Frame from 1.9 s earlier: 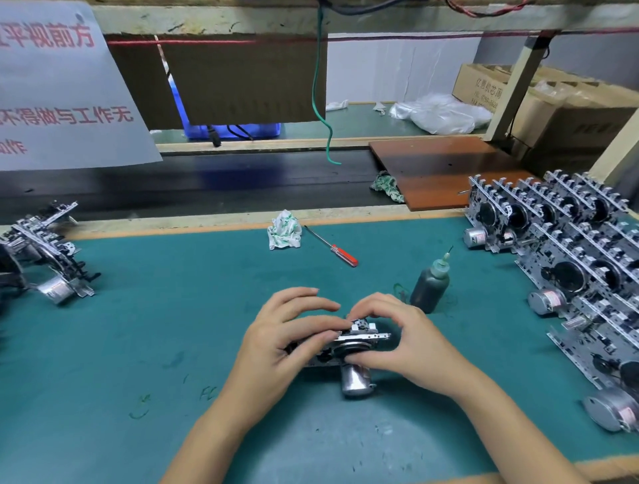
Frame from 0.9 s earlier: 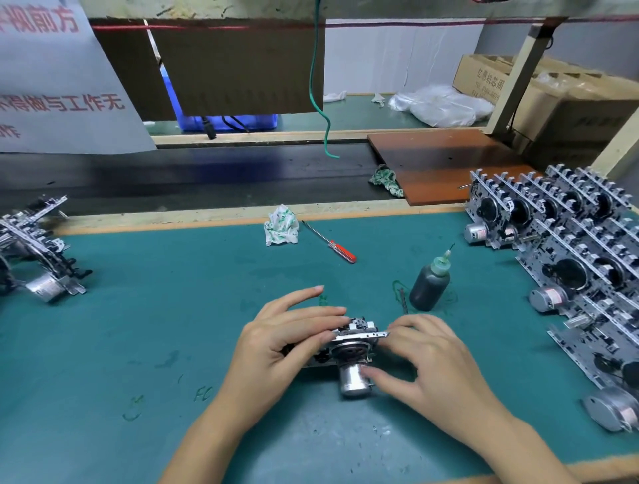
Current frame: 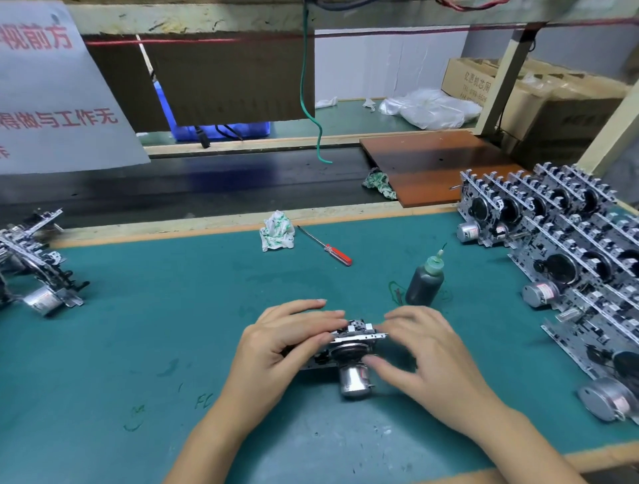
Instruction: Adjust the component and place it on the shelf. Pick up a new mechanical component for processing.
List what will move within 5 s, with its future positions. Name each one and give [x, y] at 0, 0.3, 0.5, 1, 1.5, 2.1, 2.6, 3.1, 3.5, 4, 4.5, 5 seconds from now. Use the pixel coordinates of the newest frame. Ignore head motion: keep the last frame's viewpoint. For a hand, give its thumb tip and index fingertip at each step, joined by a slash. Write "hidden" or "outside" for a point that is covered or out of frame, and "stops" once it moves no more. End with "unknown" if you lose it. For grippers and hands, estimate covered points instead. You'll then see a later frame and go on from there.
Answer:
metal cassette mechanism with motor: [337, 350] [337, 350] [327, 352] [338, 347] [507, 198] [533, 273] [521, 270] stops
metal cassette mechanism with motor: hidden hidden hidden hidden hidden hidden outside outside outside [274, 301] [362, 352] [357, 348]
left hand: [326, 328]/[345, 308] [331, 327]/[345, 313] [323, 333]/[333, 310] [327, 326]/[311, 328] [519, 146]/[513, 135] [536, 237]/[515, 226] [264, 297]/[279, 293] outside outside [267, 324]/[259, 288] [356, 411]/[349, 316] [342, 396]/[331, 309]
right hand: [361, 358]/[363, 334] [363, 361]/[371, 351] [359, 324]/[375, 314] [340, 330]/[374, 326] [524, 170]/[562, 192] [523, 233]/[547, 242] [281, 309]/[284, 292] outside outside [301, 311]/[299, 271] [386, 326]/[381, 327] [375, 344]/[373, 343]

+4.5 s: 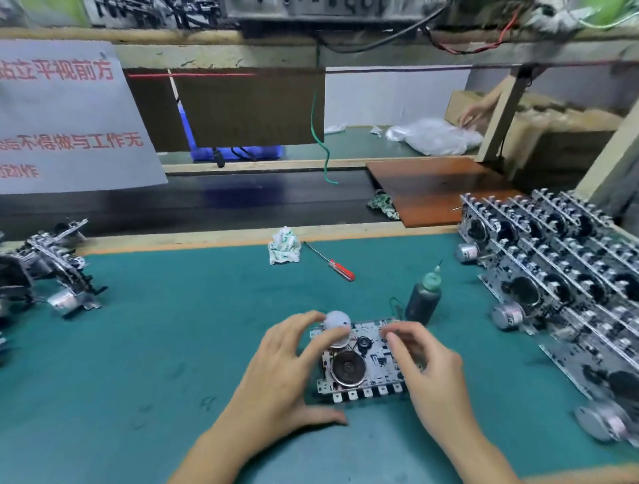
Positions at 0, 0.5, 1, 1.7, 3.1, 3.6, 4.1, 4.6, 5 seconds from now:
metal cassette mechanism with motor: [359, 359] [355, 357] [344, 358] [345, 361] [349, 365] stops
dark oil bottle with green nozzle: [424, 298] [424, 298] [424, 298] [424, 298] [366, 277] [363, 288] [369, 293] [382, 279] [427, 263]
crumpled green-stained white tissue: [285, 247] [285, 247] [285, 247] [285, 247] [321, 253] [315, 271] [321, 277] [312, 274] [304, 275]
left hand: [354, 421]/[349, 327] [340, 406]/[333, 320] [342, 402]/[331, 317] [339, 421]/[328, 320] [304, 269]/[311, 260] [307, 280]/[308, 277] [309, 282]/[311, 286] [299, 285]/[299, 276] [344, 351]/[339, 318]
right hand: [385, 339]/[380, 339] [374, 357]/[371, 354] [371, 362]/[366, 359] [419, 312]/[452, 286] [348, 278]/[358, 271] [349, 283]/[353, 288] [357, 286]/[362, 293] [377, 272]/[380, 263] [420, 247]/[421, 261]

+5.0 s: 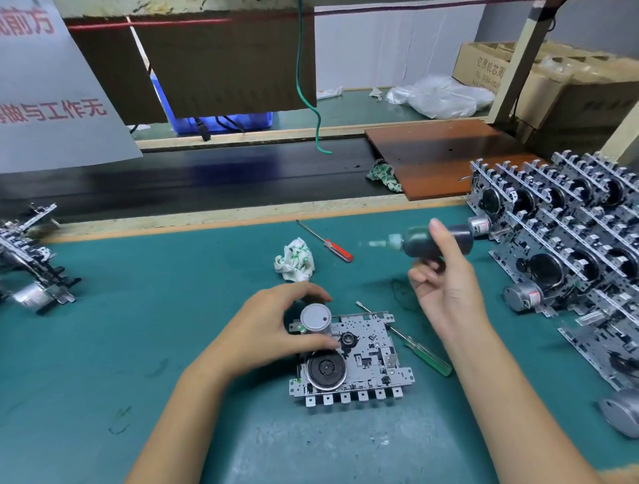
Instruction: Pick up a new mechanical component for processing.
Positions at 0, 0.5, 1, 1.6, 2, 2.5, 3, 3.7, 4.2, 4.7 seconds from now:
metal cassette mechanism with motor: [346, 357] [338, 356] [338, 356] [340, 355] [303, 293] [301, 297] [302, 300] [336, 326] [333, 329] [317, 316]
dark oil bottle with green nozzle: [434, 242] [381, 270] [374, 273] [384, 269] [429, 242] [374, 271] [375, 272] [402, 259] stops
left hand: [341, 345]/[335, 306] [332, 334]/[333, 307] [334, 335]/[334, 306] [346, 334]/[333, 306] [330, 279]/[361, 274] [318, 303]/[294, 327] [319, 305]/[316, 300] [333, 298]/[322, 276] [332, 306]/[330, 281] [251, 260]/[349, 295]
right hand: [427, 223]/[427, 239] [361, 252]/[369, 266] [358, 255]/[363, 273] [365, 248]/[374, 266] [444, 218]/[412, 230] [372, 251]/[359, 264] [351, 251]/[357, 263] [386, 260]/[404, 236] [335, 389]/[332, 268] [331, 354]/[289, 326]

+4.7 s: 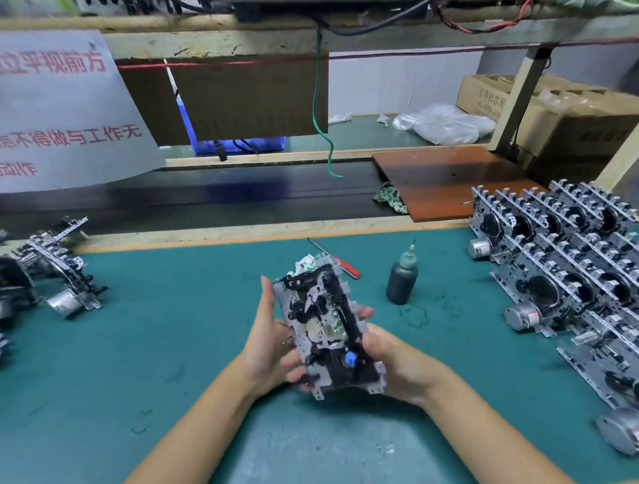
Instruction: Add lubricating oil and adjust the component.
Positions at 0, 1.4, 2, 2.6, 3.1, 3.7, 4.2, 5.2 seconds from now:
metal cassette mechanism with motor: [327, 327] [314, 330] [316, 331] [317, 326] [333, 371] [340, 371] [343, 367] [346, 365]
left hand: [270, 274]/[357, 309] [284, 285]/[340, 309] [286, 289]/[339, 310] [263, 283]/[334, 308] [295, 294]/[325, 363] [344, 435]/[289, 430] [342, 423]/[286, 413] [336, 424]/[284, 416]
right hand: [343, 358]/[304, 334] [343, 334]/[358, 367] [339, 334]/[380, 367] [389, 301]/[390, 326] [362, 406]/[382, 360] [367, 396]/[401, 384] [368, 397]/[408, 392] [369, 395]/[411, 390]

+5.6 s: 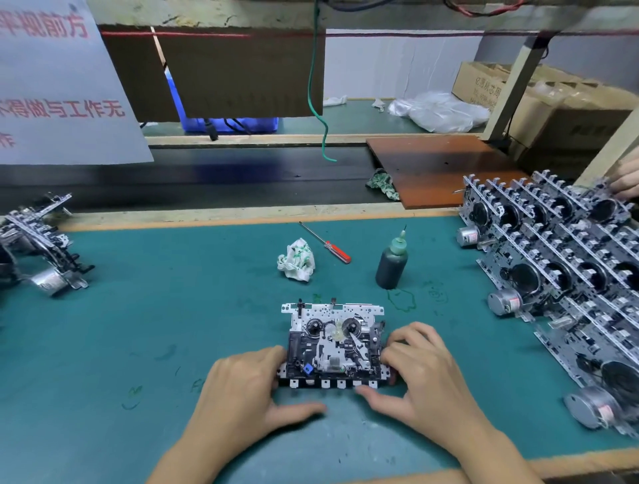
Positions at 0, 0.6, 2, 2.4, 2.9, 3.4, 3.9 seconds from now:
metal cassette mechanism with motor: [334, 345] [335, 352] [317, 344] [329, 343] [330, 342] [329, 343] [325, 346]
left hand: [327, 400]/[271, 386] [336, 425]/[276, 404] [297, 315]/[306, 301] [321, 317]/[339, 313] [323, 318]/[342, 308] [323, 318]/[340, 300] [314, 315]/[311, 315]
right hand: [357, 379]/[397, 375] [350, 380]/[397, 373] [344, 308]/[383, 365] [330, 349]/[335, 323] [317, 347]/[325, 323] [349, 359]/[367, 357] [314, 319]/[345, 313]

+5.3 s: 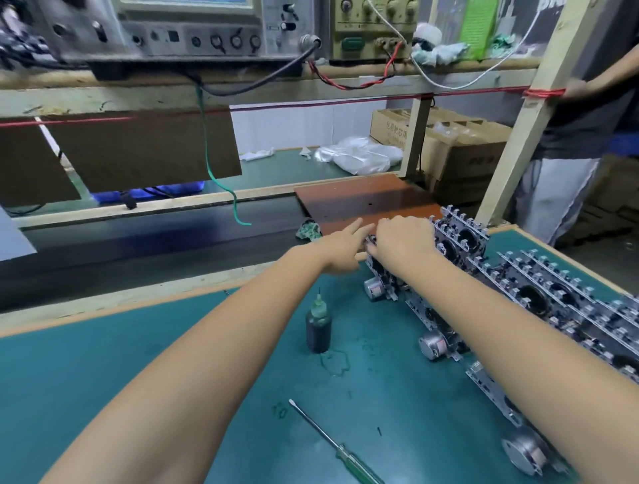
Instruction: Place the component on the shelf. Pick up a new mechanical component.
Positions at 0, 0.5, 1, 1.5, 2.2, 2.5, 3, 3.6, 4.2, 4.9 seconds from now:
metal cassette mechanism with motor: [384, 267] [372, 271] stops
metal cassette mechanism with motor: hidden outside outside outside [199, 453] [211, 471] outside [197, 478] [208, 471] [195, 448]
green-handled screwdriver: [339, 451] [339, 451] [339, 451] [339, 451] [313, 439] [317, 373] [366, 386] [369, 387] [369, 387] hidden
left hand: [357, 261]/[373, 225] [93, 426]/[94, 433] outside outside [226, 457]/[236, 452] outside/[240, 415] outside/[208, 391] outside/[214, 385] outside/[213, 388] [208, 434]/[212, 382]
right hand: [371, 231]/[383, 228] [86, 418]/[136, 426] outside outside [299, 435]/[285, 401] [334, 378]/[313, 373] [321, 391]/[313, 388] [321, 390]/[313, 390] [296, 386]/[295, 372] outside/[232, 404]

